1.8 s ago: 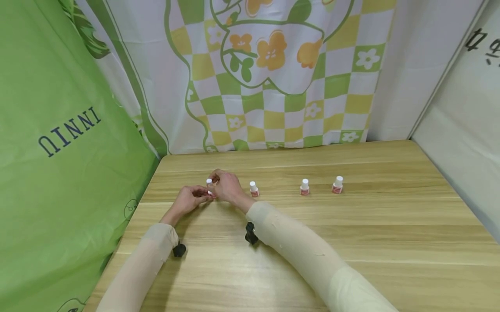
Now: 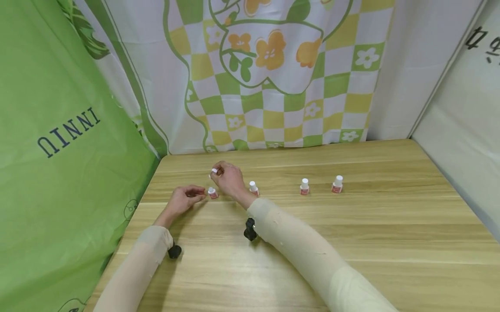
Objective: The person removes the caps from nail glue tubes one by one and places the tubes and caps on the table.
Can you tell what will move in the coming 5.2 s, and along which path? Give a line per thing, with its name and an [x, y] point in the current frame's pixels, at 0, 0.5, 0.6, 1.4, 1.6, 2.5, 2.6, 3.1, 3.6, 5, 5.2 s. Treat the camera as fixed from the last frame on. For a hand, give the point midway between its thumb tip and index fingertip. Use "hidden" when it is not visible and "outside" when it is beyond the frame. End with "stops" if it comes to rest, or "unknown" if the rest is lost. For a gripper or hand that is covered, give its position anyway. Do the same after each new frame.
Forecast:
white nail glue brush cap: [214, 171] [215, 170] [215, 170] [214, 171] [214, 171] [214, 171] [214, 171] [215, 173] [216, 174] [221, 182] [221, 183]
right hand: [216, 171] [217, 170] [217, 171] [219, 172] [218, 172] [218, 172] [218, 172] [219, 173] [221, 174] [226, 182] [227, 184]

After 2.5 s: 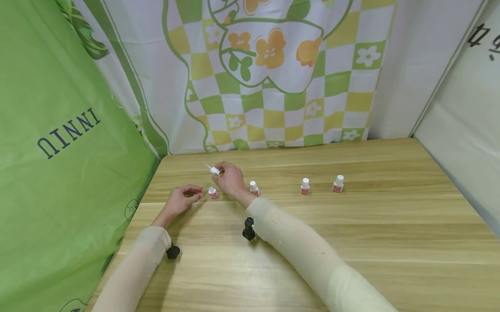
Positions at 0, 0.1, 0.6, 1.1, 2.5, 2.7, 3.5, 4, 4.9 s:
white nail glue brush cap: [215, 171] [215, 171] [215, 173] [217, 174] [221, 182] stops
right hand: [219, 172] [219, 172] [219, 173] [221, 174] [227, 182] [227, 184] [228, 183] [228, 184] [228, 187]

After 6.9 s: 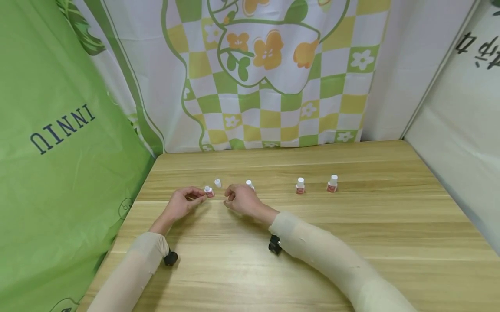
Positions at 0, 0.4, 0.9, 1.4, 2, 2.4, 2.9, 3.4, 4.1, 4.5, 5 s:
left hand: [210, 196] [213, 196] [216, 197] [219, 197] [226, 197] [230, 197] [235, 196] [239, 196] [245, 193] [247, 193] [250, 193]
right hand: [230, 199] [231, 201] [232, 203] [237, 204] [242, 205] [248, 204] [253, 202] [258, 200] [260, 192] [259, 188] [259, 187]

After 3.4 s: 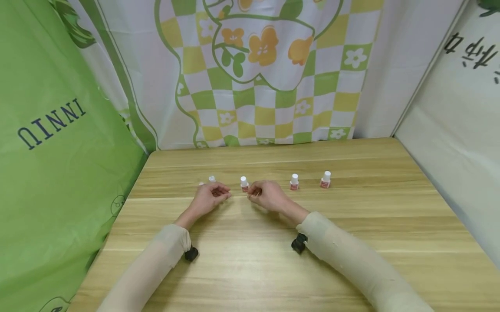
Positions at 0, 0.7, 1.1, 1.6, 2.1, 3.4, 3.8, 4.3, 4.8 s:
left hand: [234, 192] [239, 190] [242, 189] [245, 189] stops
right hand: [252, 196] [254, 188] [254, 184] [253, 183] [252, 182] [248, 180] stops

